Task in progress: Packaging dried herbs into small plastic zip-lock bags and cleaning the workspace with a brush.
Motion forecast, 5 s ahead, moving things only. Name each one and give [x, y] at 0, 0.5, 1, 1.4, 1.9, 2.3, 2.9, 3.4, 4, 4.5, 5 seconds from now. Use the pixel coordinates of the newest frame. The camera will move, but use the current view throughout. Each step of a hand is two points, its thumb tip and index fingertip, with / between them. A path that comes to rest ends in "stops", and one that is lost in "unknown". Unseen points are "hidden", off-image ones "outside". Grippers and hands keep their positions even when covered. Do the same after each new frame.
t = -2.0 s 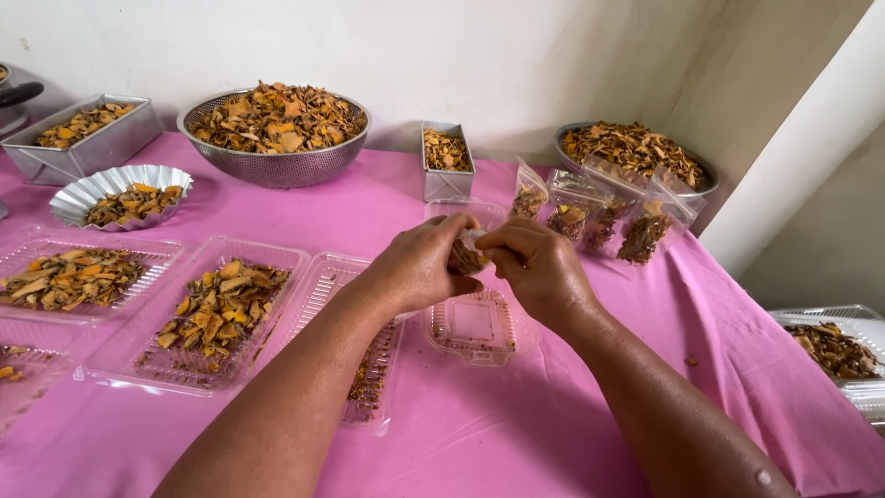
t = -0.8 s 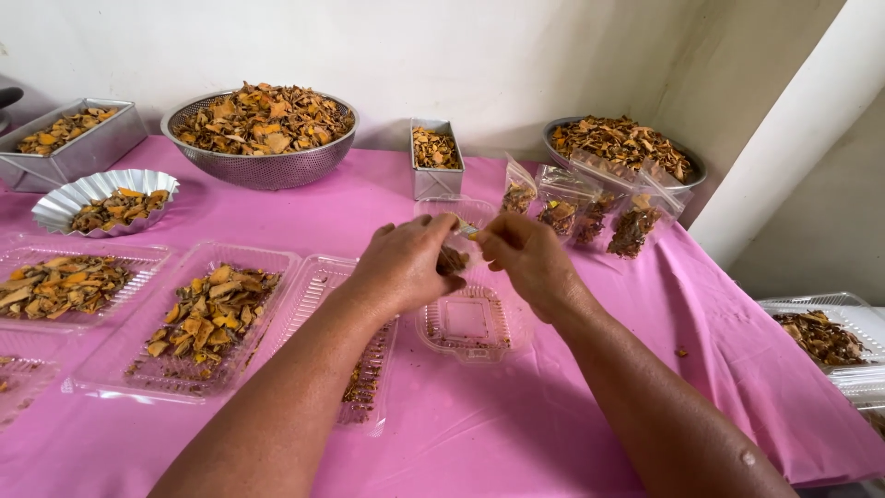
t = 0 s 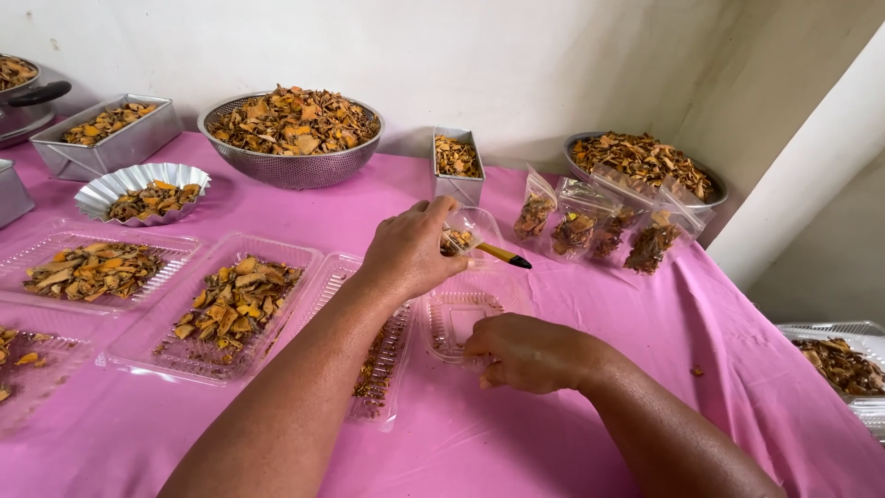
right hand: [481, 384]/[494, 372] [485, 368]/[492, 363] [477, 367]/[484, 360] [476, 366]/[484, 356] [476, 370]/[486, 358] [476, 370]/[481, 359] [469, 369]/[478, 349] [469, 371]/[494, 354] [478, 367]/[504, 362] [475, 379]/[494, 359] [472, 384]/[485, 358]

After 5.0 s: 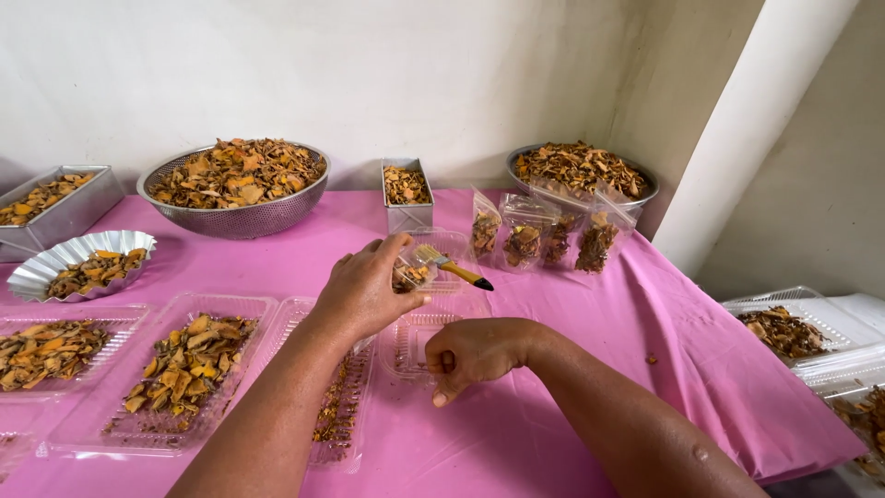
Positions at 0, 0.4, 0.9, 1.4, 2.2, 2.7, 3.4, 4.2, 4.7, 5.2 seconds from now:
small zip-lock bag of dried herbs: [411, 274] [411, 274] [413, 275] [413, 277] [426, 299] [427, 304] [430, 294] [396, 244] stops
left hand: [428, 300]/[411, 241] [428, 301]/[412, 244] [432, 300]/[414, 242] [432, 303]/[413, 243] [441, 333]/[439, 273] [441, 335]/[437, 274] [447, 330]/[438, 272] [429, 259]/[394, 207] [426, 265]/[394, 212] [426, 269]/[394, 211]
right hand: [437, 405]/[449, 378] [436, 405]/[449, 384] [438, 384]/[448, 382] [442, 388]/[438, 377] [427, 287]/[428, 277] [435, 291]/[435, 284] [434, 283]/[429, 273] [424, 402]/[430, 397] [424, 395]/[438, 389] [430, 392]/[423, 386]

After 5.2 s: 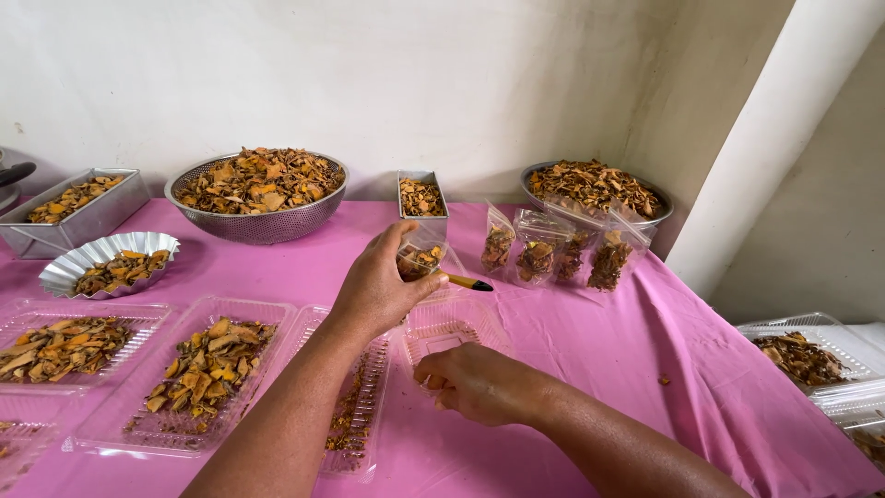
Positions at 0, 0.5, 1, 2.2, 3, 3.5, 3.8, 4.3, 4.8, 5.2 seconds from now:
small zip-lock bag of dried herbs: [418, 259] [420, 257] [420, 259] [424, 263] [435, 272] [435, 276] [442, 286] [459, 301] [456, 301] [440, 277]
left hand: [444, 279]/[414, 222] [446, 281]/[416, 222] [447, 282]/[419, 225] [447, 287]/[424, 231] [453, 299]/[434, 235] [453, 304]/[437, 239] [461, 316]/[449, 252] [476, 337]/[470, 270] [474, 335]/[467, 271] [467, 300]/[449, 243]
right hand: [442, 402]/[436, 396] [437, 404]/[426, 386] [425, 401]/[432, 382] [448, 405]/[476, 397] [450, 389]/[443, 398] [456, 390]/[454, 389] [493, 268]/[488, 265] [465, 277]/[462, 273] [461, 288]/[463, 284] [449, 285]/[456, 273]

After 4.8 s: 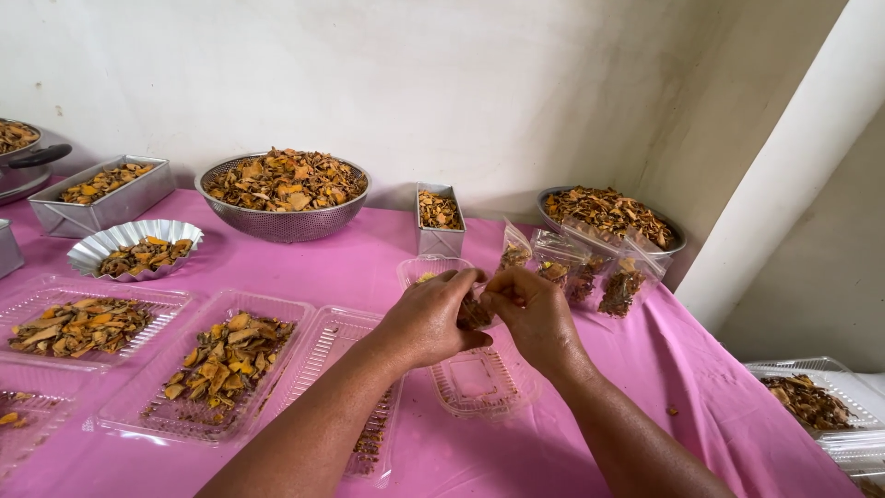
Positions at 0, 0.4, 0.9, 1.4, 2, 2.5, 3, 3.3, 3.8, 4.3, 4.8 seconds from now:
small zip-lock bag of dried herbs: [474, 310] [462, 284] [488, 303] [469, 325] [475, 317] [489, 313] [490, 311] [470, 323] [469, 321] [468, 328] [465, 314]
left hand: [490, 344]/[488, 282] [487, 308]/[473, 253] [490, 287]/[482, 245] [475, 278]/[486, 272] [470, 276]/[480, 267] [492, 294]/[491, 266] [501, 289]/[498, 273] [483, 283]/[486, 279] [482, 278]/[497, 281] [492, 287]/[499, 285] [476, 267]/[488, 263]
right hand: [480, 298]/[482, 293] [471, 292]/[477, 282] [520, 271]/[511, 260] [474, 304]/[472, 309] [490, 297]/[488, 297] [498, 288]/[505, 283] [505, 287]/[511, 286] [490, 314]/[495, 296] [494, 315]/[482, 307] [492, 323]/[477, 322] [491, 301]/[479, 282]

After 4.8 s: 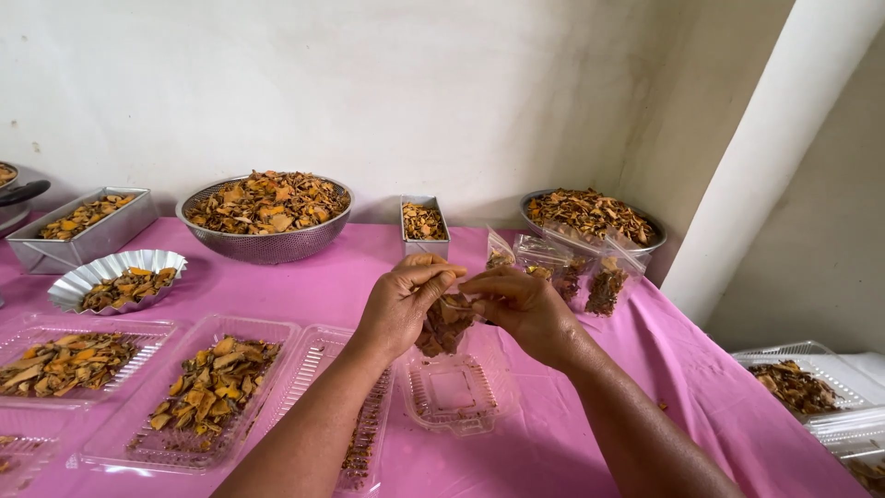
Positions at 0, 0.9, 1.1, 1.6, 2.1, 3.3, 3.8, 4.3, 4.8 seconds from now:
small zip-lock bag of dried herbs: [445, 322] [454, 329] [464, 338] [468, 335] [474, 342] [481, 329] [483, 329] [492, 328] [489, 324]
left hand: [452, 275]/[464, 270] [455, 292]/[459, 273] [472, 304]/[473, 282] [471, 291]/[467, 279] [477, 294]/[473, 283] [475, 290]/[472, 284] [473, 298]/[470, 291] stops
right hand: [469, 307]/[456, 290] [470, 301]/[467, 295] [474, 295]/[476, 296] [477, 283]/[481, 286] [475, 284]/[483, 294] [471, 296]/[485, 268] stops

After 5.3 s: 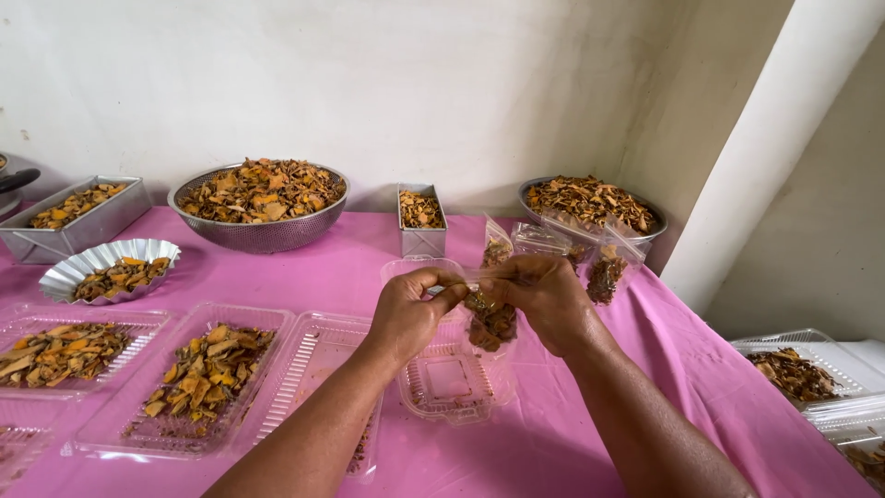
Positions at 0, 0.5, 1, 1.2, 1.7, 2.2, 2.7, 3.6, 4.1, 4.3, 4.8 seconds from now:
small zip-lock bag of dried herbs: [491, 317] [496, 324] [489, 322] [490, 320] [489, 324] [484, 309] [487, 303] [485, 299] [482, 296] [483, 297] [474, 300]
left hand: [468, 292]/[473, 289] [471, 295]/[471, 287] [476, 293]/[474, 280] [476, 290]/[474, 279] [481, 295]/[478, 281] [469, 285]/[468, 280] [478, 286]/[472, 270] [474, 284]/[468, 275] [469, 281]/[464, 274] [468, 278]/[463, 268] [451, 272]/[452, 266]

